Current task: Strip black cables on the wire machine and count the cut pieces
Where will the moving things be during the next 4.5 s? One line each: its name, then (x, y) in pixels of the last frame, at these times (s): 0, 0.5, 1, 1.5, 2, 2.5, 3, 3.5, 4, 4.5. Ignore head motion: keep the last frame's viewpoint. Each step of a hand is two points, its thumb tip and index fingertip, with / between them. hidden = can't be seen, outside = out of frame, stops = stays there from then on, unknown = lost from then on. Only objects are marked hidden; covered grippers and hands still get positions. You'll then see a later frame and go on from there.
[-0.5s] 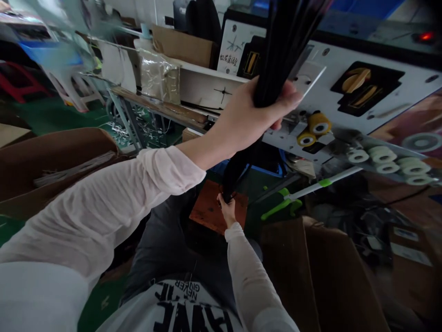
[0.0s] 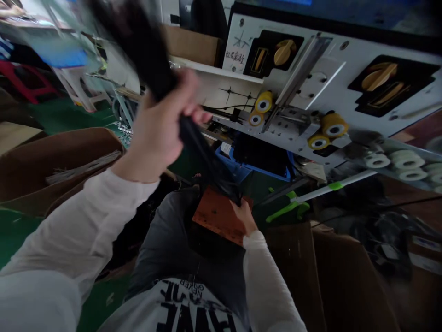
bundle of black cables: (188, 129) (191, 247) (213, 218) (217, 204) (216, 203) (217, 203) (218, 204) (218, 204) (212, 201) (177, 191)
left hand: (187, 78)/(191, 91) (125, 209)/(126, 206) (222, 225)/(222, 204) (221, 212)/(218, 212) (220, 213)/(216, 210) (221, 214)/(219, 207) (224, 220)/(220, 210) (224, 219)/(221, 212) (220, 215)/(216, 208) (188, 195)/(186, 200)
right hand: (231, 200)/(233, 200) (235, 234)/(231, 236) (221, 211)/(220, 212) (234, 196)/(248, 181) (232, 194)/(240, 183) (234, 195)/(234, 189) (237, 193)/(239, 186) (236, 197)/(241, 186) (243, 184)/(242, 178) (228, 115)/(227, 119)

